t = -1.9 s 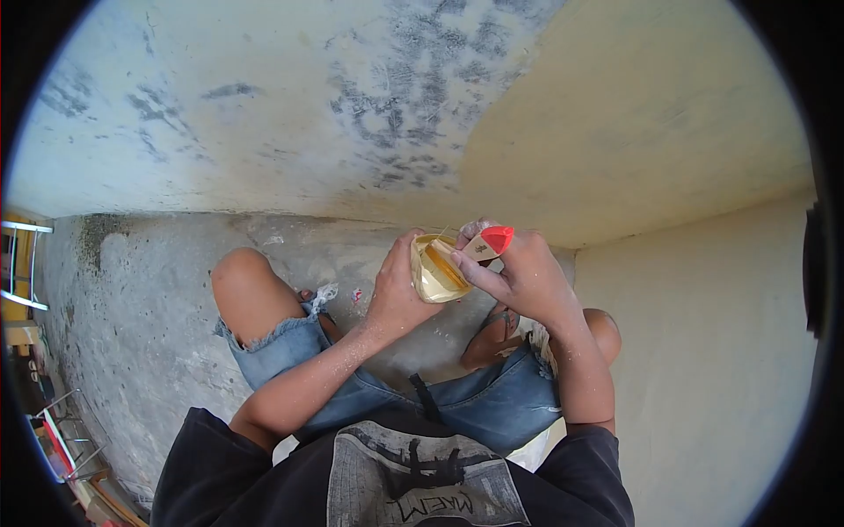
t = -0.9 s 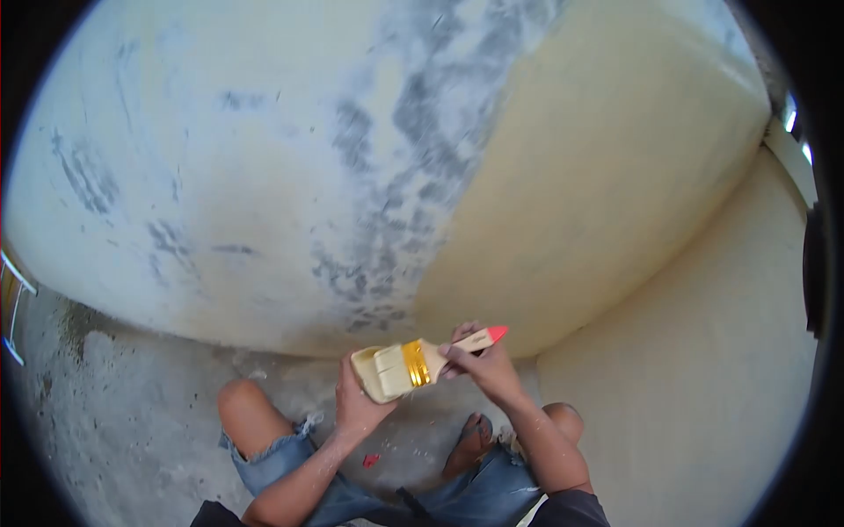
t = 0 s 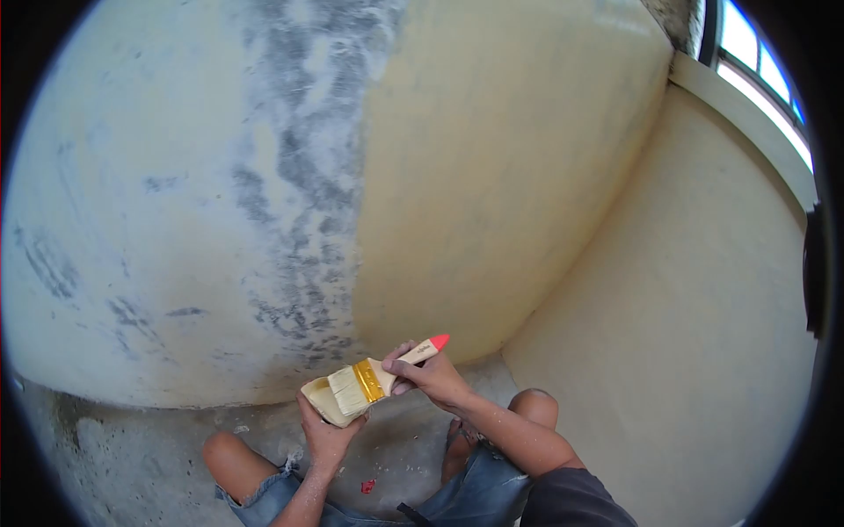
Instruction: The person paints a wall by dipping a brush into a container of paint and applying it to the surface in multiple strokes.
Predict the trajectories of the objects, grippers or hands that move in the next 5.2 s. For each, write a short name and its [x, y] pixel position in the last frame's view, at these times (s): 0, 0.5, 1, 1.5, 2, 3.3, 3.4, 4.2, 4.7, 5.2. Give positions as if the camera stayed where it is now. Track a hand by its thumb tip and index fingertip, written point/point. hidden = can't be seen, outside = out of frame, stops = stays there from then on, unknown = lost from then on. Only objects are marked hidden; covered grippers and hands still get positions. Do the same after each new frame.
wooden paintbrush with red tip: [386, 373] [392, 372] [393, 370] [397, 369] [397, 371] [367, 162] [373, 69] [365, 139] hidden outside
small plastic paint container: [332, 401] [334, 400] [339, 400] [342, 398] [332, 397] [318, 398] stops
left hand: [366, 414]/[318, 381] [366, 414]/[320, 384] [369, 412]/[325, 383] [365, 411]/[320, 381] [362, 408]/[318, 382] [349, 413]/[299, 388] stops
right hand: [387, 362]/[388, 363] [392, 361]/[395, 360] [394, 364]/[396, 361] [399, 356]/[402, 358] [402, 359]/[405, 357] [388, 195]/[377, 173] [387, 80]/[391, 69] [385, 157]/[377, 151] unknown

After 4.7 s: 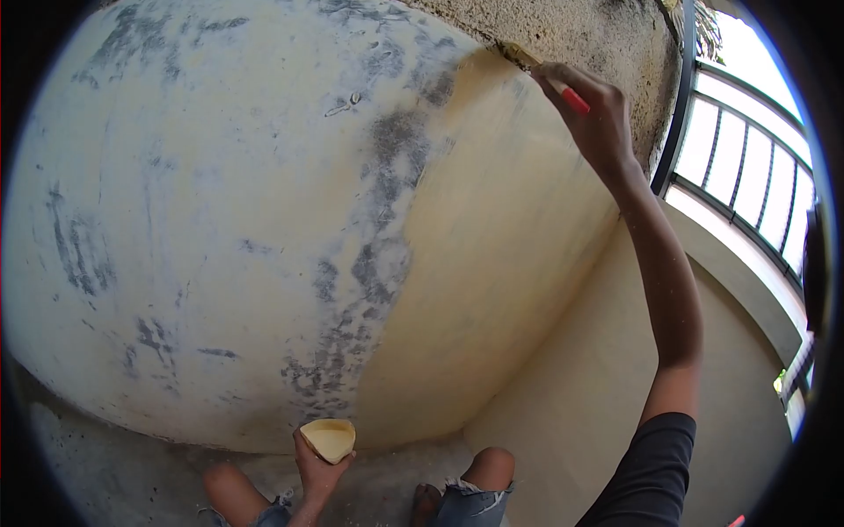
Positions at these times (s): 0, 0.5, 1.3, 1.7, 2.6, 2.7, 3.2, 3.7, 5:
wooden paintbrush with red tip: [542, 74] [515, 131] [430, 226] [432, 184] [444, 257] [400, 369] [568, 111] [442, 272] hidden
small plastic paint container: [328, 440] [327, 439] [317, 441] [318, 442] [316, 446] [314, 445] [319, 445] [320, 445] [301, 448]
left hand: [353, 455]/[312, 429] [353, 454]/[311, 428] [342, 456]/[300, 431] [343, 457]/[301, 431] [340, 459]/[297, 433] [339, 459]/[296, 433] [344, 459]/[303, 433] [342, 459]/[302, 434] [326, 461]/[283, 436]
right hand: [540, 80]/[540, 70] [513, 132]/[512, 128] [436, 232]/[435, 229] [432, 209]/[420, 186] [449, 279]/[437, 266] [421, 372]/[407, 367] [563, 135]/[559, 127] [452, 287]/[442, 282] [464, 148]/[459, 143]

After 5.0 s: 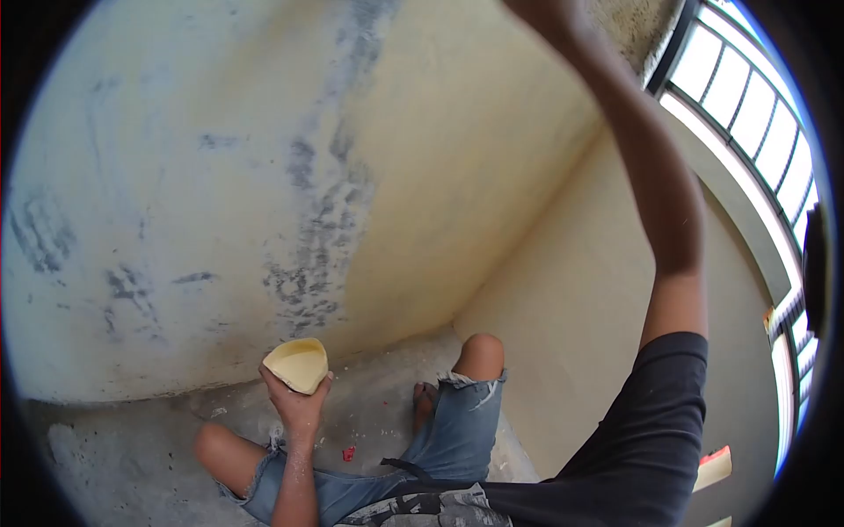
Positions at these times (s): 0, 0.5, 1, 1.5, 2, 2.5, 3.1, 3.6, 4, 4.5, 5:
wooden paintbrush with red tip: hidden [392, 59] [344, 195] outside [351, 231] outside [372, 29] outside outside outside [379, 310]
small plastic paint container: [297, 365] [292, 368] [298, 370] [298, 364] [298, 370] [297, 367] [291, 372] [299, 370] [297, 368] [300, 369] [304, 380]
left hand: [325, 374]/[276, 356] [322, 379]/[272, 358] [326, 381]/[277, 361] [326, 378]/[279, 359] [326, 382]/[277, 362] [326, 380]/[278, 361] [320, 384]/[271, 364] [327, 381]/[278, 362] [326, 380]/[278, 363] [328, 382]/[284, 363] [334, 392]/[287, 371]
right hand: [458, 10]/[452, 5] [392, 61]/[389, 60] [360, 222]/[346, 210] outside [370, 227]/[360, 223] outside [380, 42]/[368, 36] outside outside outside [394, 295]/[384, 291]

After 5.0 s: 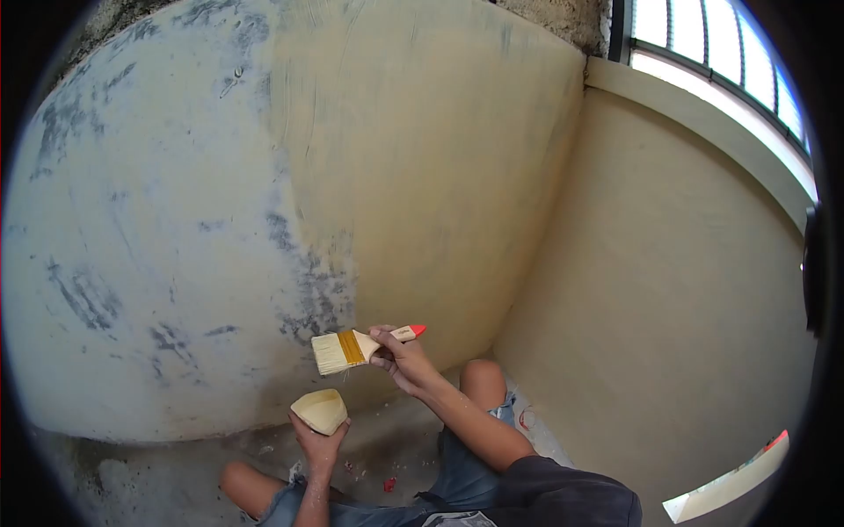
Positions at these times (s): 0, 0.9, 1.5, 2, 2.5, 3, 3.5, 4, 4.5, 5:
wooden paintbrush with red tip: [368, 344] [385, 337] [388, 333] [325, 344] [329, 355] [323, 364] [326, 367] [329, 375] [327, 374] [331, 351]
small plastic paint container: [319, 411] [311, 397] [330, 391] [318, 384] [336, 397] [324, 397] [329, 397] [334, 399] [332, 397] [314, 389]
left hand: [347, 421]/[304, 404] [338, 410]/[308, 387] [349, 408]/[313, 379] [335, 401]/[299, 371] [347, 411]/[316, 382] [340, 412]/[306, 384] [342, 411]/[308, 384] [346, 411]/[314, 384] [344, 413]/[311, 384] [331, 400]/[296, 377]
right hand: [378, 329]/[373, 327] [396, 329]/[389, 330] [390, 325]/[390, 319] [318, 344]/[323, 339] [323, 361]/[327, 354] [320, 369]/[322, 361] [322, 368]/[325, 362] [326, 383]/[326, 375] [324, 383]/[325, 375] [322, 342]/[330, 342]

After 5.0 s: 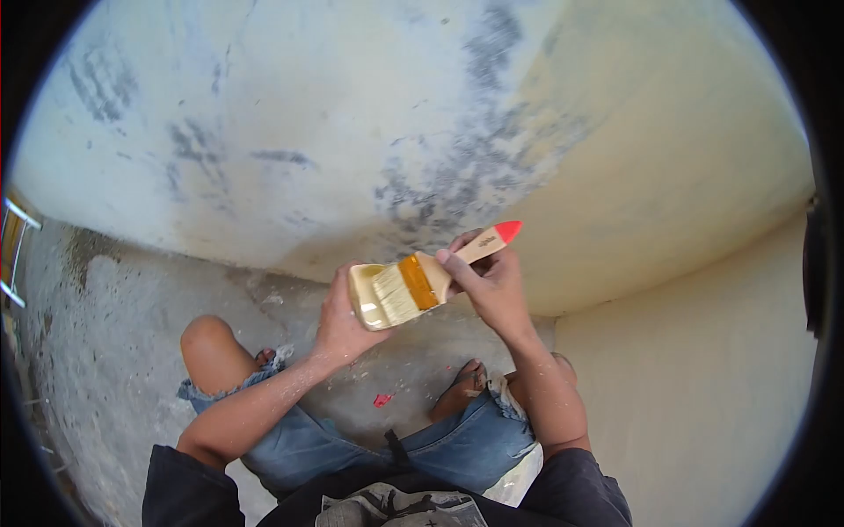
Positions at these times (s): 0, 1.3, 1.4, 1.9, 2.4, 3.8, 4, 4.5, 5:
wooden paintbrush with red tip: [444, 271] [440, 274] [440, 273] [443, 272] [444, 274] [443, 274] [441, 275] [528, 228] hidden
small plastic paint container: [381, 296] [359, 292] [360, 292] [359, 292] [360, 290] [362, 290] [358, 289] [368, 283] [343, 296]
left hand: [395, 321]/[364, 268] [387, 323]/[348, 272] [387, 323]/[347, 272] [387, 323]/[347, 273] [388, 323]/[347, 273] [390, 323]/[351, 273] [390, 321]/[350, 271] [388, 316]/[348, 266] [366, 331]/[323, 275]
right hand: [442, 253]/[449, 254] [448, 262]/[441, 259] [449, 261]/[442, 258] [453, 261]/[447, 256] [453, 260]/[448, 256] [451, 264]/[446, 261] [455, 265]/[445, 261] [537, 232]/[527, 227] unknown

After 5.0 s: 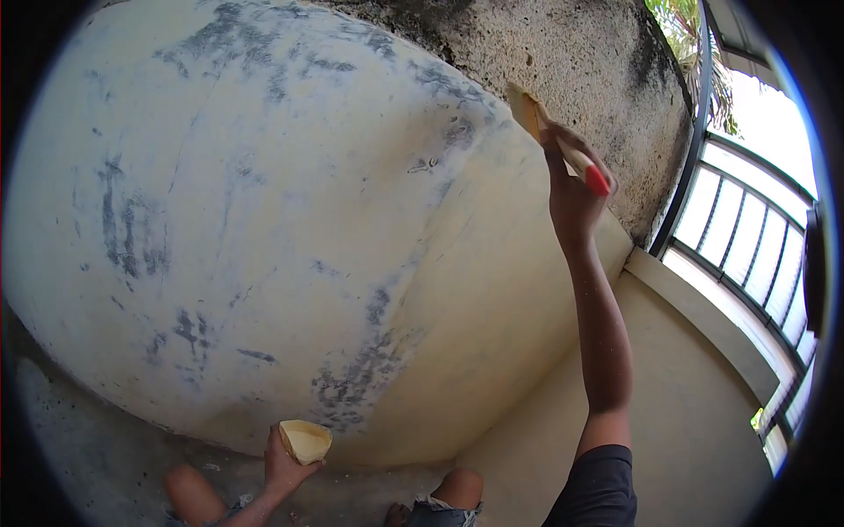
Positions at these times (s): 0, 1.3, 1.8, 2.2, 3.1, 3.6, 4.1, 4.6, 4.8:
wooden paintbrush with red tip: [555, 137] [411, 336] [559, 126] [427, 345] [477, 261] [546, 123] [565, 118] [376, 361] [443, 236]
right hand: [555, 143]/[556, 131] [426, 336]/[416, 321] [554, 131]/[554, 124] [448, 345]/[434, 333] [492, 264]/[480, 256] [550, 137]/[543, 127] [561, 124]/[558, 116] [391, 365]/[378, 355] [446, 237]/[441, 232]

